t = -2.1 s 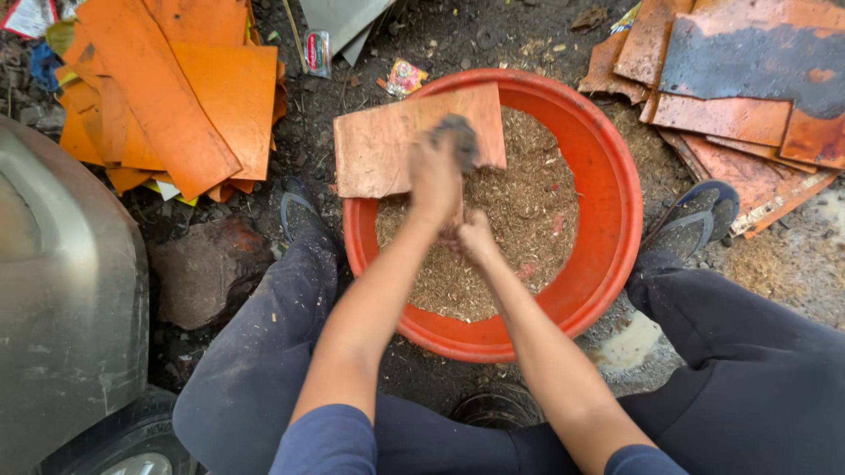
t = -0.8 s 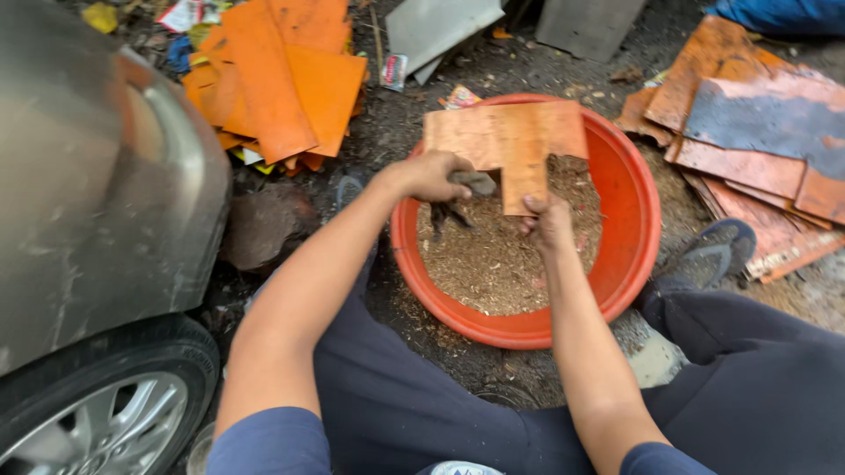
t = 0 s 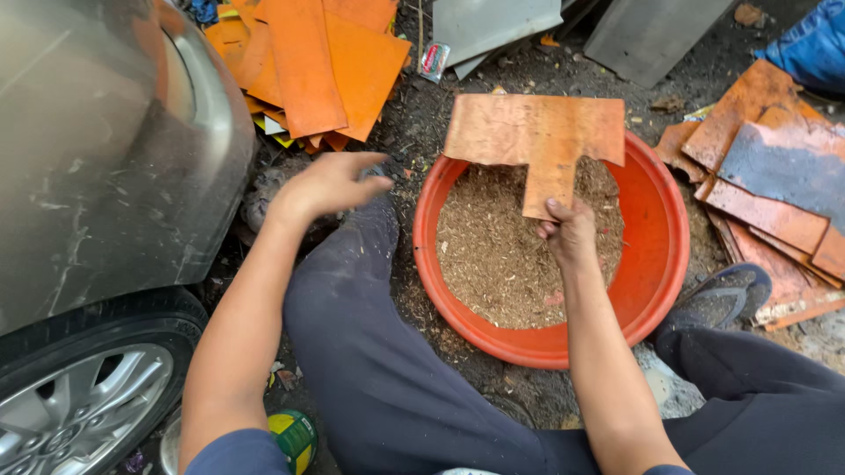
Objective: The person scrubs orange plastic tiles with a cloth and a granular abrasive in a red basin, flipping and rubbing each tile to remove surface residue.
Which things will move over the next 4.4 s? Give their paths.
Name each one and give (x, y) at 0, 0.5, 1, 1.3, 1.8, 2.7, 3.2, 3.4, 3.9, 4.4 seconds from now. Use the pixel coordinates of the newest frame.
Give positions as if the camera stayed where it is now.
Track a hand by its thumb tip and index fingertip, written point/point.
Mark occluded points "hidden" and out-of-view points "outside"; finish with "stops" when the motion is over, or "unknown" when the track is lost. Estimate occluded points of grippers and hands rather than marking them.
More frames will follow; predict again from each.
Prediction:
T-shaped orange tile: (543, 136) (400, 38) (452, 39) (330, 28) (311, 43) stops
dark-stained L-shaped orange tile: (792, 172) (792, 172) (792, 172) (792, 172) (792, 172) (792, 172) outside outside outside outside
left hand: (382, 189)/(378, 159) (516, 179)/(515, 112) (503, 235)/(525, 190) (510, 211)/(521, 163) (541, 234)/(547, 220) (570, 280)/(578, 257) (586, 267)/(599, 240) (586, 266)/(598, 240) (585, 273)/(597, 240) (527, 160)/(529, 105)
right hand: (550, 200)/(549, 198) (422, 89)/(418, 89) (472, 120)/(471, 113) (391, 104)/(377, 68) (528, 234)/(534, 218) (764, 205)/(750, 200) (788, 191)/(771, 188) (822, 194)/(805, 204) (841, 217)/(827, 226) (688, 253)/(672, 283)

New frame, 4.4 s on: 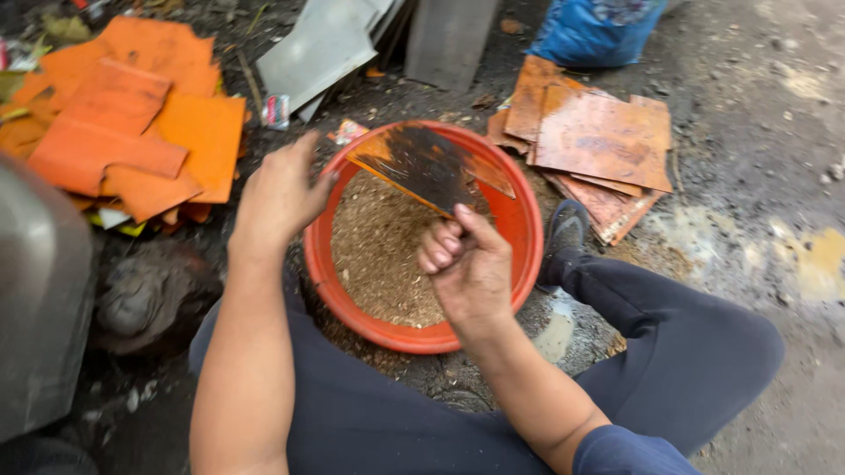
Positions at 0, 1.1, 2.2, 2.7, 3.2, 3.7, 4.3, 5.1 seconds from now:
dark-stained L-shaped orange tile: (425, 165) (407, 174) (365, 152) (367, 175) (347, 186) (359, 194) (363, 194) (355, 197)
handful of sawdust: hidden hidden hidden (418, 289) (370, 176) (377, 193) (370, 188) (365, 182)
left hand: (332, 175)/(315, 129) (390, 152)/(384, 145) (312, 127)/(309, 137) (315, 149)/(306, 147) (287, 152)/(282, 150) (282, 169)/(275, 161) (298, 170)/(295, 162) (297, 172)/(295, 163)
right hand: (462, 204)/(463, 231) (472, 153)/(472, 207) (386, 270)/(414, 240) (404, 291)/(415, 270) (359, 184)/(380, 161) (385, 194)/(398, 182) (383, 181)/(384, 178) (365, 188)/(364, 175)

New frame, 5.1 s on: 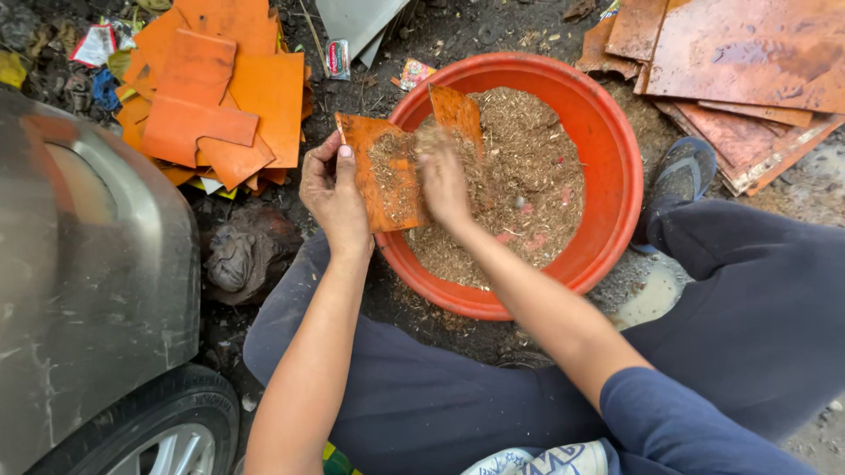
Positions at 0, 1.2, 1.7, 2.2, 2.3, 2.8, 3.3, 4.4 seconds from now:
dark-stained L-shaped orange tile: (412, 169) (420, 161) (437, 159) (432, 157) (440, 152) (425, 155) (414, 163) (423, 161)
handful of sawdust: (429, 142) (459, 161) (395, 123) (357, 138) (360, 114) (383, 122) (458, 171) (489, 208)
left hand: (347, 147)/(345, 137) (352, 140)/(349, 130) (345, 140)/(347, 124) (340, 142)/(348, 123) (334, 146)/(349, 126) (315, 139)/(337, 120) (346, 132)/(341, 123) (336, 129)/(330, 116)
right hand: (428, 151)/(429, 134) (456, 173)/(449, 154) (393, 133)/(396, 94) (358, 136)/(347, 94) (358, 120)/(346, 80) (377, 144)/(375, 109) (441, 165)/(440, 150) (483, 203)/(485, 185)

